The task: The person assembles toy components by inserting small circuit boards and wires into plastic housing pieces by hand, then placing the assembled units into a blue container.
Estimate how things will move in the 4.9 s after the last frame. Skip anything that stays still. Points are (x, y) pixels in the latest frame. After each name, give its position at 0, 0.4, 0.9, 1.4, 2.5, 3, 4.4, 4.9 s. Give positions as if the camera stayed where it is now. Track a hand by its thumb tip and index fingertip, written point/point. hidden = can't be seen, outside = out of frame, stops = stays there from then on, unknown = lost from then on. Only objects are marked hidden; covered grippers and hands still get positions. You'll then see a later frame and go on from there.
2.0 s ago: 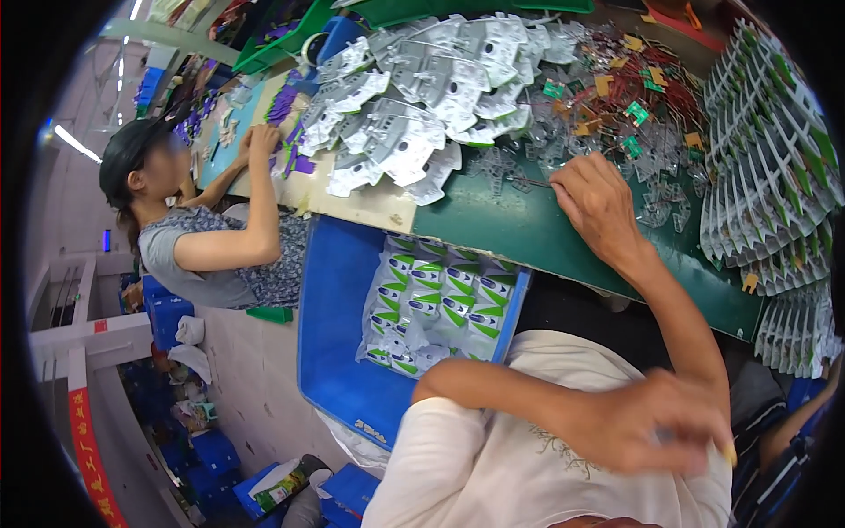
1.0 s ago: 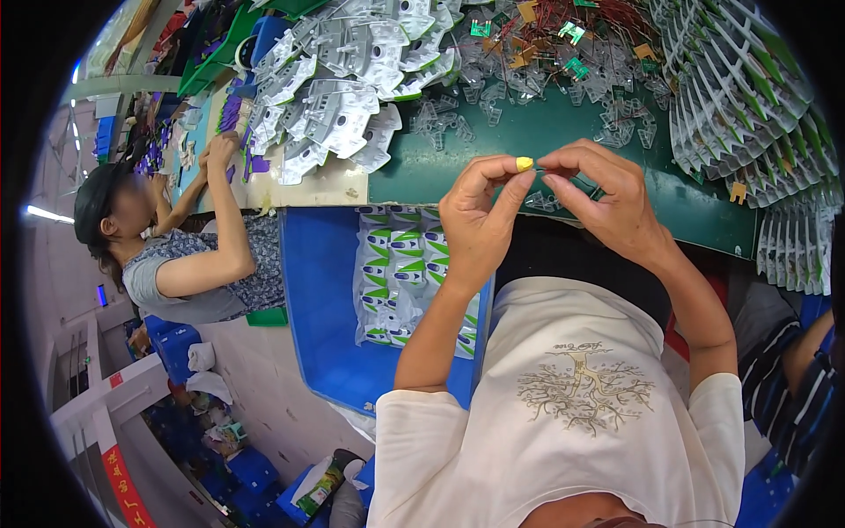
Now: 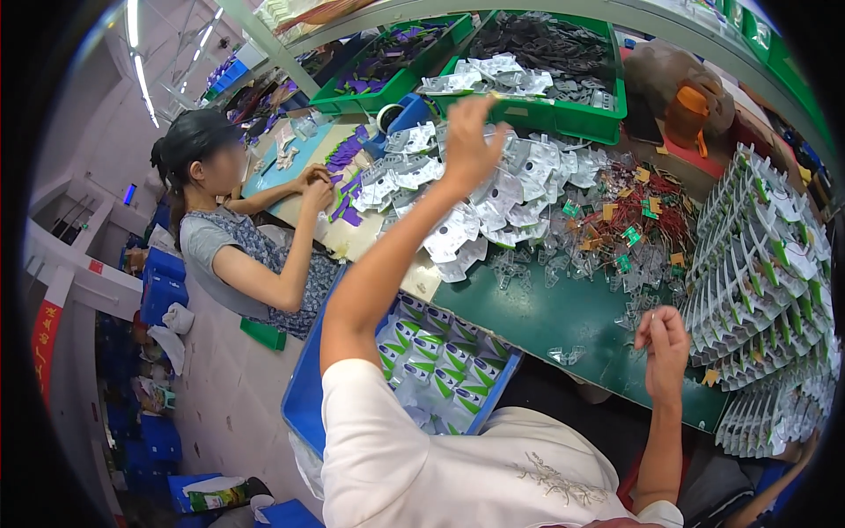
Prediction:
silver plastic housing: hidden hidden (609, 372) (601, 378) (607, 382) (608, 381) (612, 382) (626, 397)
small circuit board with wires: (648, 323) (640, 359) (629, 373) hidden hidden hidden (598, 388) (613, 409)
clear plastic clip: (574, 355) (574, 355) (574, 355) (576, 350) (615, 359) (617, 360) hidden hidden
left hand: (502, 129)/(496, 103) (434, 99)/(435, 91) (579, 394)/(592, 390) (551, 365)/(564, 351) (584, 369)/(604, 363) (590, 375)/(606, 366) (601, 369)/(634, 349) (599, 350)/(617, 345)
right hand: (654, 317)/(651, 321) (642, 361)/(641, 360) (635, 383)/(638, 377) (615, 388)/(614, 376) (622, 387)/(618, 374) (621, 383)/(621, 373) (610, 411)/(612, 398) (646, 424)/(655, 418)

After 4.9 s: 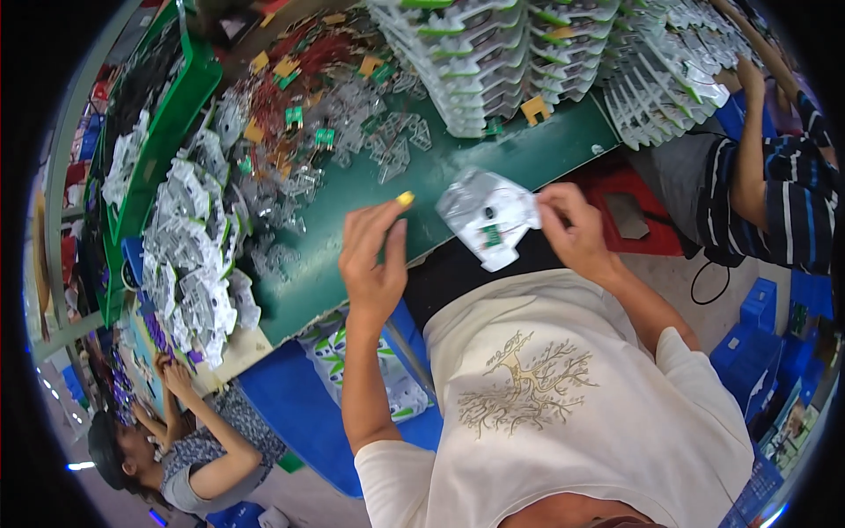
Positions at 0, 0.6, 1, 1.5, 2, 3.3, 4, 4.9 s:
silver plastic housing: (487, 215) (581, 136) stops
silver plastic housing: hidden hidden hidden hidden hidden hidden (156, 187) (408, 249)
small circuit board with wires: (491, 236) (578, 158) stops
small circuit board with wires: hidden hidden hidden (363, 223) (391, 232) (420, 216) (460, 229) (476, 183)
left hand: (396, 224)/(402, 201) (408, 225)/(410, 214) (415, 231)/(412, 221) (354, 238)/(343, 216) (380, 245)/(359, 229) (137, 170)/(120, 163) (186, 200)/(173, 193) (379, 178)/(367, 173)
right hand: (541, 209)/(542, 197) (571, 169)/(575, 156) (404, 151)/(391, 147) (376, 223)/(363, 212) (402, 234)/(389, 220) (417, 212)/(420, 212) (446, 215)/(448, 214) (436, 232)/(425, 230)

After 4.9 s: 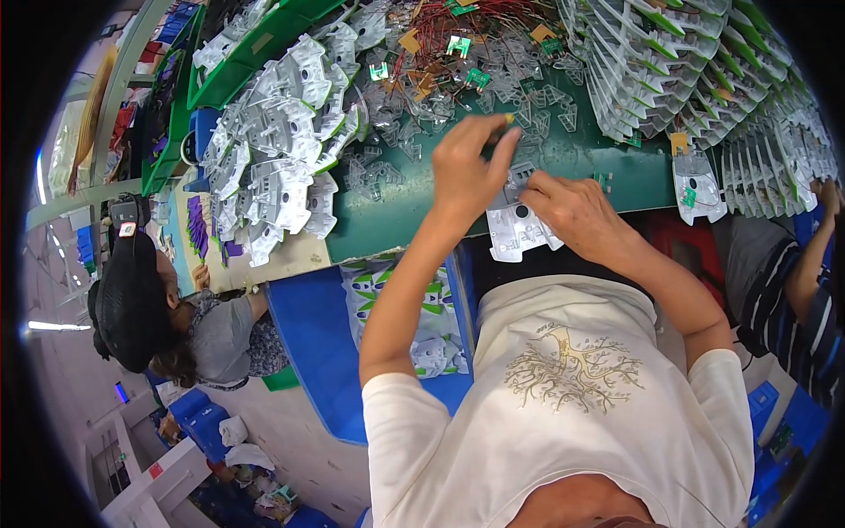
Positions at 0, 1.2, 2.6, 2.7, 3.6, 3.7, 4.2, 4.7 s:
silver plastic housing: (519, 215) (542, 222) (654, 204) (677, 199) (705, 182) stops
small circuit board with wires: hidden hidden hidden hidden hidden hidden (554, 144) (539, 171)
clear plastic clip: (531, 128) (518, 185) hidden hidden hidden hidden hidden hidden
left hand: (516, 139)/(506, 130) (526, 217)/(525, 194) (515, 203)/(521, 184) (522, 204)/(528, 185) (512, 200)/(512, 192) (513, 200)/(512, 193) (498, 171)/(492, 141) (532, 181)/(525, 162)
right hand: (547, 210)/(540, 204) (557, 223)/(561, 200) (687, 230)/(692, 223) (698, 228)/(703, 222) (507, 50)/(510, 36) (502, 47)/(505, 39) (563, 158)/(553, 145) (552, 179)/(547, 166)

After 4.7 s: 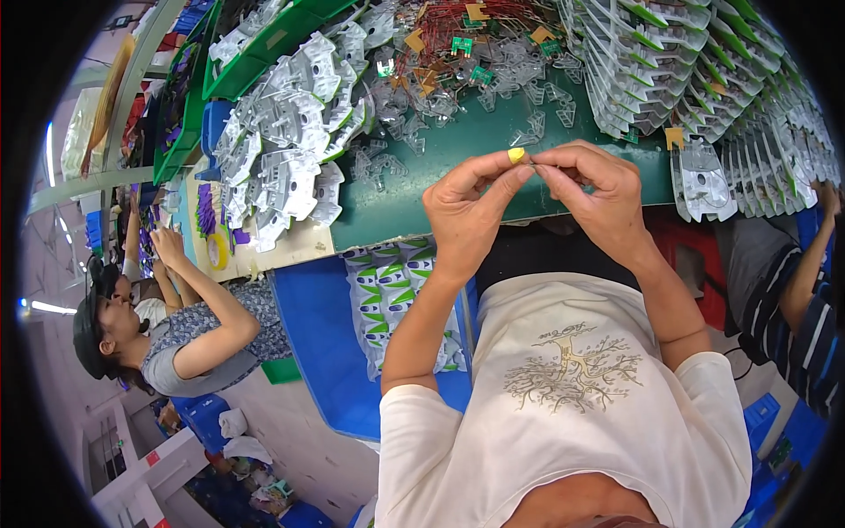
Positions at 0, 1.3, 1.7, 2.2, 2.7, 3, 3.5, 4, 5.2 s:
silver plastic housing: hidden hidden (365, 18) (510, 189) (527, 214) (534, 215) (539, 212) (546, 215) (548, 212)
small circuit board with wires: (532, 164) (545, 163) (586, 174) (601, 179) (617, 204) (624, 212) hidden hidden (571, 221)
clear plastic clip: hidden hidden (524, 137) (524, 137) (534, 135) (482, 167) (525, 185) (539, 183) hidden
left hand: (525, 173)/(519, 154) outside/(277, 1) (375, 64)/(380, 38) (533, 238)/(532, 216) (522, 146)/(530, 126) (469, 168)/(479, 151) (504, 211)/(511, 193) (526, 212)/(535, 194) (533, 208)/(556, 168)
right hand: (545, 171)/(541, 159) (549, 169)/(554, 169) (592, 177)/(594, 178) (530, 195)/(529, 187) (557, 219)/(543, 206) (565, 218)/(554, 208) (565, 205)/(550, 195) (558, 193)/(561, 186) (588, 216)/(573, 209)

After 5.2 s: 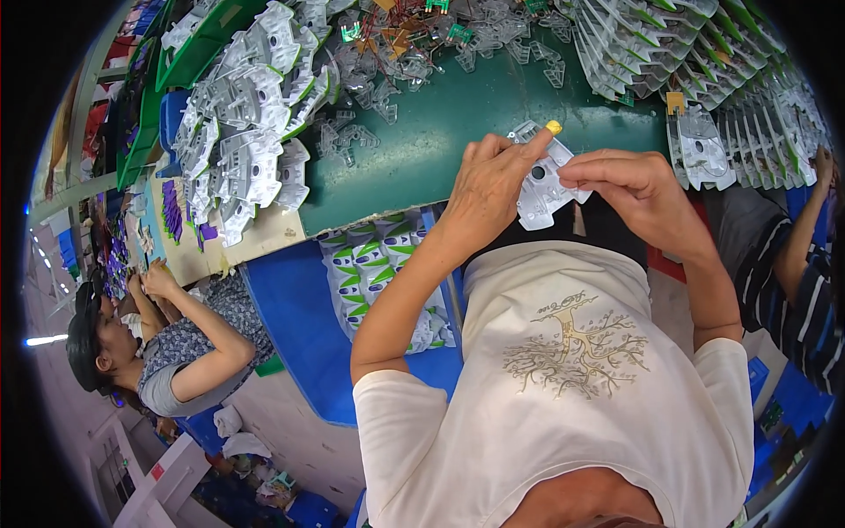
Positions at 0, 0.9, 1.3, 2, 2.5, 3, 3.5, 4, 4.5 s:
silver plastic housing: (544, 178) (603, 176) (694, 146) (715, 147) stops
small circuit board with wires: (572, 189) (599, 222) (689, 174) (709, 174) stops
small circuit board with wires: hidden hidden hidden (450, 5) (530, 89) (538, 136) (514, 126) (509, 141) (536, 153)
left hand: (524, 175)/(549, 131) (512, 164)/(520, 129) (534, 174)/(537, 153) (486, 154)/(484, 146) (481, 152)/(479, 145) (473, 112)/(478, 89) (500, 137)/(487, 116) (506, 155)/(495, 132) (290, 97)/(259, 91)
right hand: (587, 183)/(572, 175) (649, 198)/(658, 189) (729, 183)/(736, 179) (471, 2)/outside (503, 53)/(494, 56) (563, 152)/(553, 143) (525, 143)/(526, 123) (520, 152)/(516, 144) (525, 125)/(526, 123)

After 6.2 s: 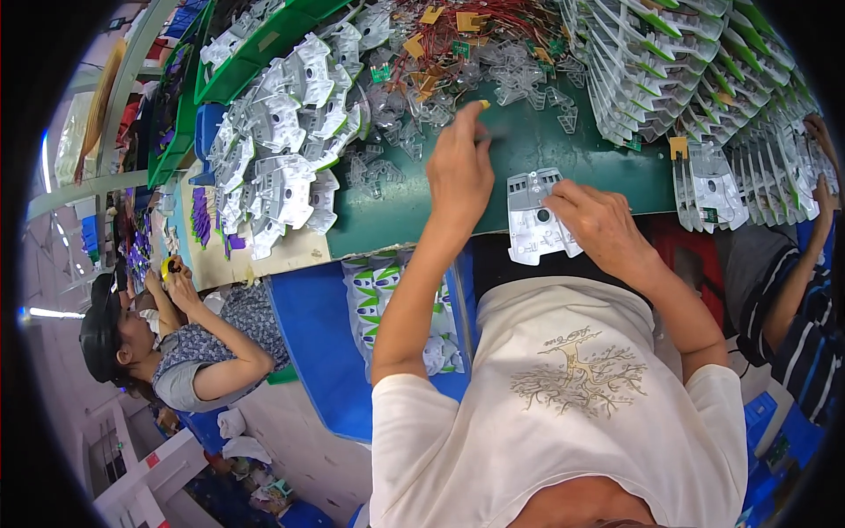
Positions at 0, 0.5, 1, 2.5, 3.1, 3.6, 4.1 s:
silver plastic housing: (539, 215) (544, 216) (549, 221) (554, 223) (562, 217) (706, 203) (724, 181)
small circuit board with wires: hidden hidden hidden (561, 226) (546, 235) (701, 212) hidden
clear plastic clip: hidden (458, 180) (537, 189) hidden hidden hidden hidden
left hand: (478, 142)/(477, 107) (458, 198)/(452, 181) (520, 216)/(531, 201) (538, 216)/(557, 171) (535, 207)/(553, 165) (515, 197)/(518, 165) (512, 200)/(513, 179)
right hand: (570, 220)/(554, 203) (573, 213)/(557, 200) (570, 210)/(557, 202) (581, 238)/(574, 220) (597, 229)/(606, 212) (741, 232)/(746, 226) (736, 210)/(747, 206)

